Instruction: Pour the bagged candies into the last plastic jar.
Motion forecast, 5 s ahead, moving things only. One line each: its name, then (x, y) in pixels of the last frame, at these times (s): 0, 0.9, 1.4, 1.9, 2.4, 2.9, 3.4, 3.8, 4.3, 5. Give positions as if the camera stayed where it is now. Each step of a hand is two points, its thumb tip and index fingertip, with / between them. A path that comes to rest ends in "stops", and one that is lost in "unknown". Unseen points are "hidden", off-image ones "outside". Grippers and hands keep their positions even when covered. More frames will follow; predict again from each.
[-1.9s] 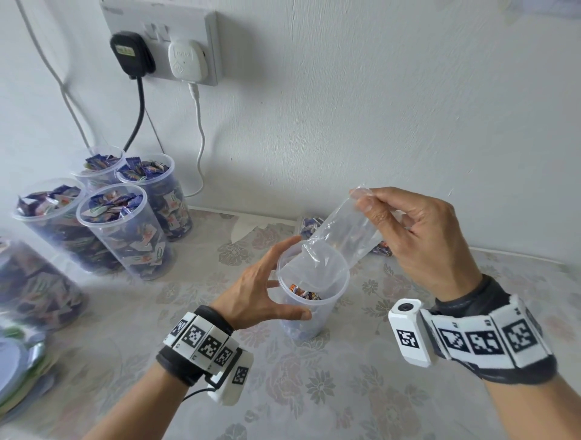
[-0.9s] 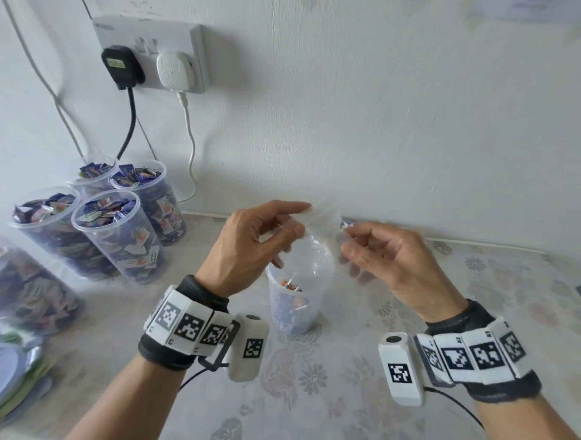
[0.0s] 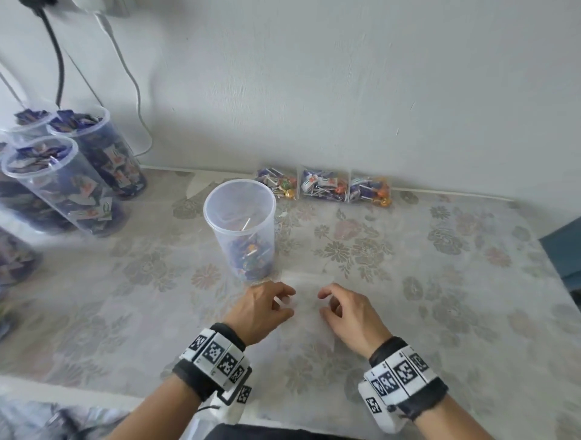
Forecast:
clear zip bag of candies: (276, 183) (276, 183) (276, 183) (276, 190) (270, 188) (263, 168) (262, 169) (256, 167) (253, 164) (284, 149)
left hand: (292, 308)/(294, 292) (265, 314)/(266, 301) (216, 216)/(218, 216) (246, 184)/(245, 195) (241, 163)/(241, 164) (245, 132)/(246, 133) (244, 113)/(241, 127) (236, 125)/(235, 130) (222, 120)/(216, 123) (241, 100)/(234, 103)
right hand: (321, 306)/(319, 298) (322, 303)/(324, 274) (296, 207)/(297, 202) (278, 185)/(283, 181) (275, 182)/(277, 183) (253, 111)/(267, 134) (251, 117)/(252, 132) (249, 121)/(251, 136) (266, 133)/(271, 144) (281, 136)/(268, 150)

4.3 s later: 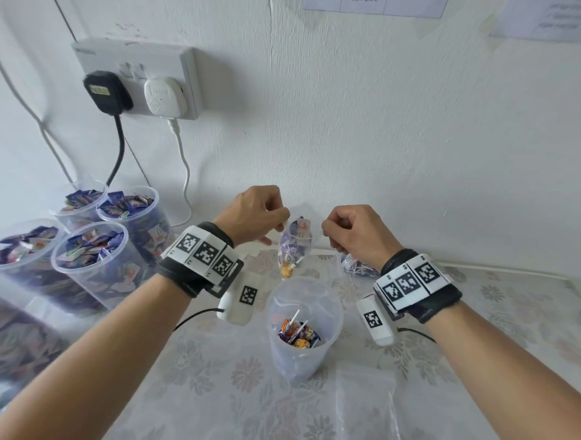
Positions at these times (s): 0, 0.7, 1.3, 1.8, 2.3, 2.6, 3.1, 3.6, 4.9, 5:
clear zip bag of candies: (295, 241) (329, 226) (341, 238) (351, 273) (342, 285) (338, 288) (323, 302) (321, 300) (318, 261) (326, 260)
left hand: (281, 212)/(276, 217) (307, 200)/(302, 204) (301, 228)/(295, 233) (299, 285)/(294, 286) (279, 287)/(285, 285) (287, 340)/(291, 270) (299, 359)/(291, 273) (300, 356)/(291, 273) (296, 275)/(295, 271) (300, 271)/(298, 265)
right hand: (325, 225)/(330, 237) (336, 225)/(321, 237) (371, 225)/(344, 230) (399, 237)/(385, 239) (385, 250)/(372, 244) (379, 252)/(364, 247) (356, 259)/(343, 260) (345, 257)/(330, 256) (381, 279)/(386, 256) (379, 289)/(381, 250)

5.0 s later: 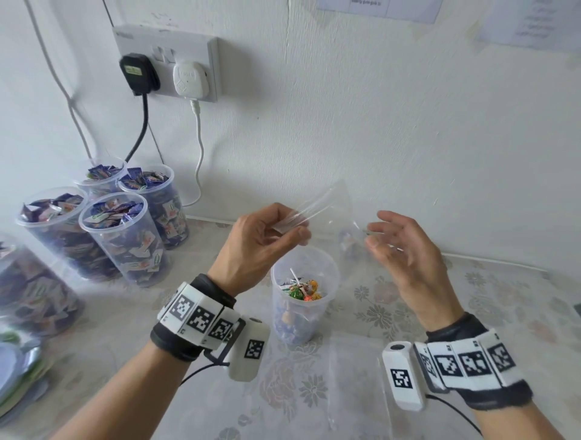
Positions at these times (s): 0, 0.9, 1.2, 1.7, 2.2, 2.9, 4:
clear zip bag of candies: (327, 220) (381, 300) (382, 339) (356, 375) (355, 380) (362, 384) (358, 369)
left hand: (305, 230)/(302, 227) (356, 313)/(349, 266) (365, 361)/(368, 340) (353, 387)/(345, 350) (351, 413)/(344, 352) (354, 401)/(345, 352) (324, 248)/(331, 240)
right hand: (371, 243)/(374, 217) (404, 294)/(395, 312) (400, 351)/(422, 313) (368, 388)/(368, 357) (367, 411)/(369, 369) (371, 402)/(369, 347) (359, 252)/(359, 235)

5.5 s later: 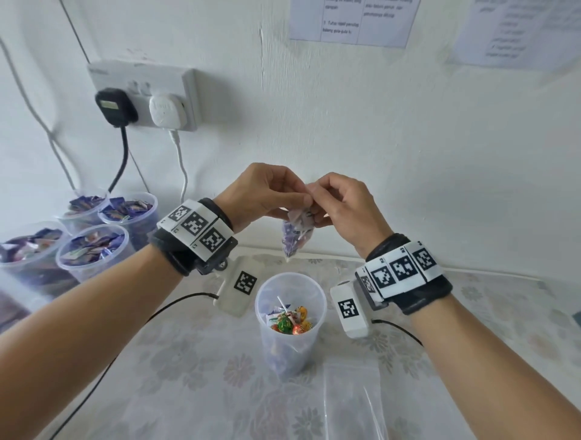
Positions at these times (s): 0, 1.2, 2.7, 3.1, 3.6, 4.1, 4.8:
clear zip bag of candies: (297, 231) (337, 208) (321, 282) (308, 290) (298, 294) (295, 289) (312, 263)
left hand: (308, 201)/(302, 198) (323, 171)/(319, 174) (294, 346)/(278, 264) stops
right hand: (310, 186)/(310, 200) (356, 210)/(330, 218) (345, 251)/(342, 243) (331, 252)/(325, 241) (317, 257)/(306, 245) (309, 239)/(305, 230) (330, 215)/(324, 211)

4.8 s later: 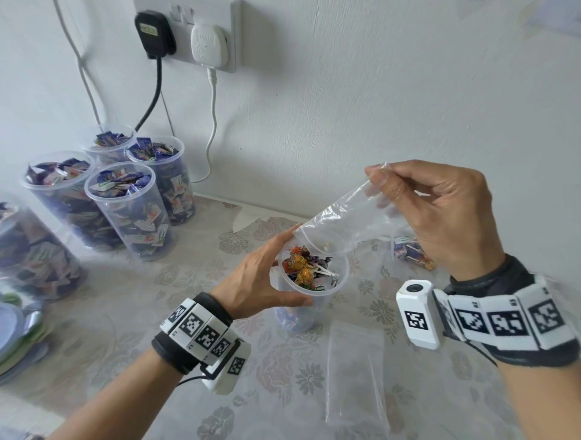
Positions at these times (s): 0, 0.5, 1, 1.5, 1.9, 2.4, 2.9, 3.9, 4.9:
clear zip bag of candies: (352, 220) (378, 233) (379, 268) (377, 282) (401, 301) (392, 330) (366, 363) (349, 371) (373, 351)
left hand: (313, 298)/(303, 226) (313, 300)/(302, 227) (313, 299)/(302, 294) (388, 327)/(387, 323) (399, 350)/(387, 335) (384, 329)/(378, 323) (344, 351)/(341, 346) (338, 390)/(340, 330) (401, 257)/(396, 247)
right hand: (380, 172)/(372, 169) (437, 180)/(423, 183) (429, 270)/(426, 261) (421, 327)/(420, 313) (439, 302)/(429, 313) (421, 321)/(422, 330) (399, 350)/(412, 339) (372, 393)/(371, 338) (427, 260)/(426, 245)

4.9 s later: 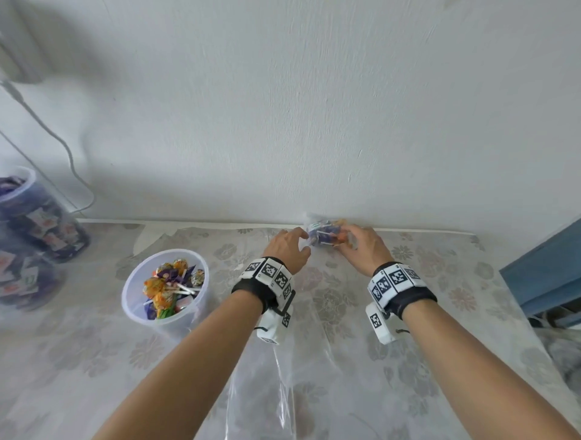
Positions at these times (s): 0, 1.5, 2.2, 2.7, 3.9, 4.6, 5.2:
clear zip bag of candies: (325, 232) (280, 313) (274, 320) (273, 330) (289, 303) (273, 251) (233, 240)
left hand: (307, 246)/(306, 236) (281, 305)/(278, 307) (266, 322)/(262, 323) (245, 320)/(235, 327) (253, 265)/(248, 270) (152, 274)/(163, 249) (181, 328)/(144, 243)
right hand: (335, 243)/(335, 228) (287, 305)/(286, 315) (270, 311)/(269, 327) (287, 321)/(291, 331) (301, 292)/(273, 299) (293, 246)/(269, 249) (231, 218)/(235, 211)

